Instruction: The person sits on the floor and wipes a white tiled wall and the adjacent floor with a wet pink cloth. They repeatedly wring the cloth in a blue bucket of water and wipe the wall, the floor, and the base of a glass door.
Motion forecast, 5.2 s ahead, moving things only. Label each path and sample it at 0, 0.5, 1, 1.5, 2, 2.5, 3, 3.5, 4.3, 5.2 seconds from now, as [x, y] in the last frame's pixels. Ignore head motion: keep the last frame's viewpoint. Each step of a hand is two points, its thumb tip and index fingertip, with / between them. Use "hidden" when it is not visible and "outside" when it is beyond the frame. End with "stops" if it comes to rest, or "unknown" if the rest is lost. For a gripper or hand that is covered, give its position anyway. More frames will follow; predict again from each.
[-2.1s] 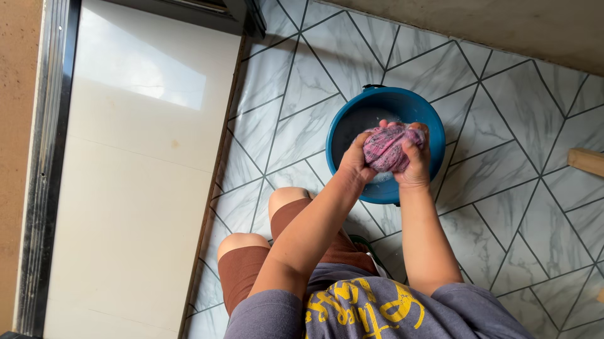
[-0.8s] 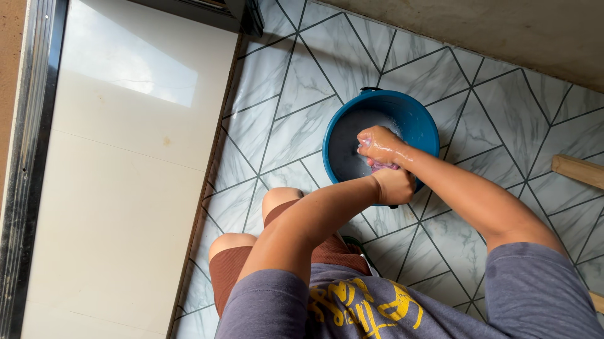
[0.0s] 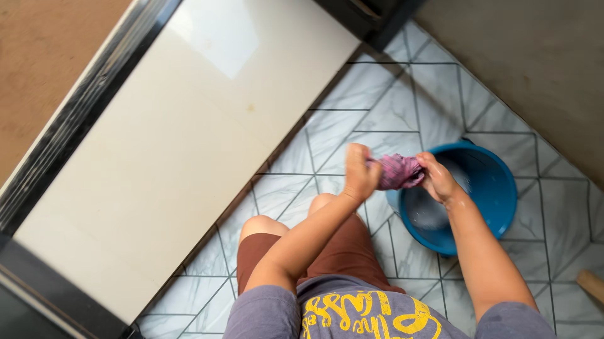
pink plaid cloth: [396, 171] [243, 139] [193, 116] [228, 75] [189, 87] [153, 75] outside outside outside [193, 33]
left hand: [376, 164]/[370, 156] [198, 172]/[188, 166] [171, 156]/[157, 149] [172, 115]/[136, 137] [168, 94]/[123, 125] [165, 94]/[124, 127] [166, 95]/[119, 123] [167, 96]/[121, 124] [168, 97]/[120, 124] [136, 154]/[100, 175]
right hand: [420, 158]/[412, 159] [263, 103]/[269, 90] [196, 97]/[198, 64] [232, 113]/[219, 79] [173, 98]/[157, 85] [139, 94]/[124, 77] outside outside outside [168, 31]/[163, 3]

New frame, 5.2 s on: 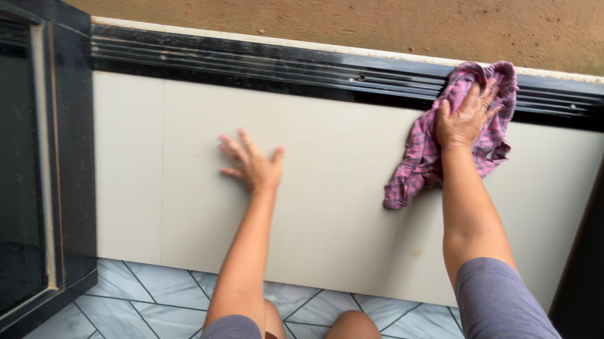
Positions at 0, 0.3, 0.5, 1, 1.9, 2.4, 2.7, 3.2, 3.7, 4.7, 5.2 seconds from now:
pink plaid cloth: [456, 130] [370, 116] [289, 102] [310, 107] [158, 86] [164, 67] [157, 70] [233, 79] [224, 76] [265, 80] [457, 108]
left hand: [283, 150]/[236, 131] [216, 149]/[169, 147] [218, 150]/[172, 147] [212, 146]/[168, 141] [214, 152]/[179, 144] [206, 148]/[171, 142] [209, 148]/[174, 143] [216, 158]/[181, 146] [206, 148]/[169, 142] [202, 143]/[164, 139] [361, 137]/[324, 124]
right hand: [441, 100]/[475, 81] [339, 94]/[366, 70] [254, 90]/[273, 59] [297, 84]/[315, 59] [132, 95]/[107, 64] [135, 65]/[120, 21] [122, 69]/[101, 22] [224, 73]/[215, 34] [186, 68]/[188, 30] [247, 65]/[246, 30] [450, 86]/[468, 61]

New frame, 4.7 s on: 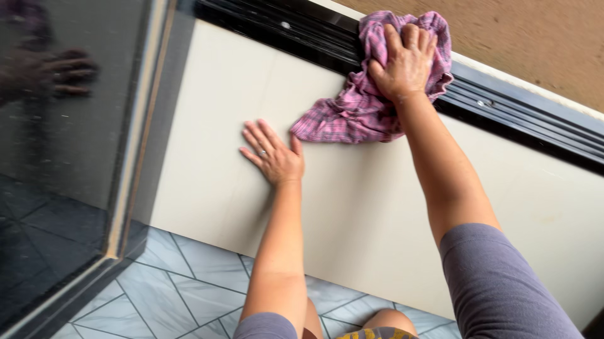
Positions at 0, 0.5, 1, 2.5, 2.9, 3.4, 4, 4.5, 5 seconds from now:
pink plaid cloth: [387, 85] [557, 159] [499, 130] outside outside outside [600, 201] outside outside
left hand: [294, 133]/[258, 120] [458, 165]/[428, 144] [440, 167]/[421, 145] [511, 180]/[494, 156] stops
right hand: [372, 63]/[388, 25] [558, 135]/[587, 117] [467, 110]/[494, 80] outside outside outside outside outside outside

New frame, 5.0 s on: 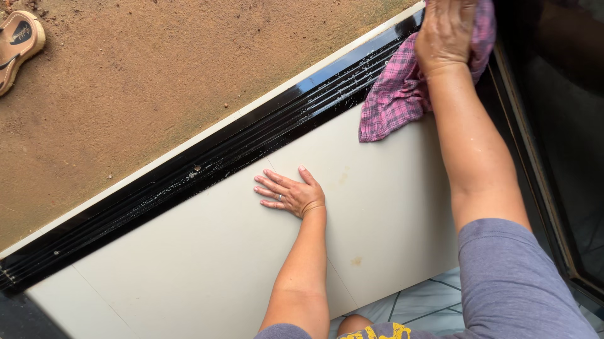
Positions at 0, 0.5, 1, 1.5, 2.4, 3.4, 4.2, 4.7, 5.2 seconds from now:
pink plaid cloth: [420, 71] [418, 117] [418, 102] [432, 136] [487, 248] [486, 242] [356, 139] [404, 103] [332, 117]
left hand: [300, 168]/[263, 172] [300, 167]/[263, 171] [299, 167]/[262, 172] [297, 165]/[261, 170] [357, 228]/[301, 199] [360, 227]/[301, 198] [366, 229]/[303, 192] stops
right hand: [436, 19]/outside [415, 91]/[430, 68] [440, 53]/[461, 27] [476, 124]/[492, 103] [535, 280]/[558, 275] [470, 218]/[493, 208] [313, 151]/[316, 130] [382, 83]/[398, 47] [305, 117]/[307, 85]

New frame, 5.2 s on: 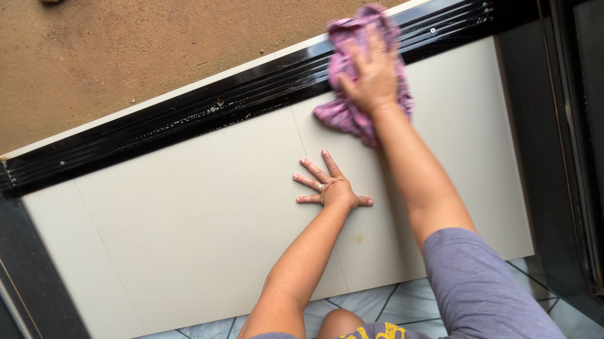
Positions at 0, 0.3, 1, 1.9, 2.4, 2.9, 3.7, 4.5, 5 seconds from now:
pink plaid cloth: [366, 80] [446, 51] [391, 68] [318, 87] [264, 103] [117, 172] [256, 146] [71, 199] [76, 228]
left hand: [376, 202]/[319, 151] [376, 201]/[320, 150] [377, 202]/[322, 150] [269, 196]/[231, 186] [191, 211]/[155, 220] [190, 211]/[154, 217] [133, 266]/[105, 283] stops
right hand: [338, 76]/[348, 42] [430, 25]/outside [368, 50]/[384, 22] [290, 83]/[294, 51] [236, 91]/[246, 67] [85, 186]/[70, 154] [226, 122]/[252, 100] [53, 214]/[34, 191] [59, 236]/[46, 226]

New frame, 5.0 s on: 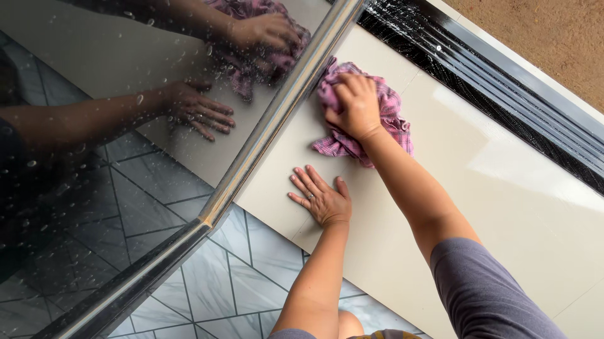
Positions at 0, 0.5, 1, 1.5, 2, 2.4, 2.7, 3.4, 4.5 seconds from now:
pink plaid cloth: [363, 113] [305, 152] [252, 187] [347, 212] [448, 171] [317, 152] [349, 220] [339, 213] [445, 298]
left hand: [339, 178]/[306, 167] [341, 179]/[307, 167] [351, 191]/[317, 173] [338, 252]/[330, 237] [316, 210]/[293, 203] [299, 217]/[284, 209] [299, 231]/[284, 225] [330, 252]/[321, 242] [393, 264]/[390, 253]

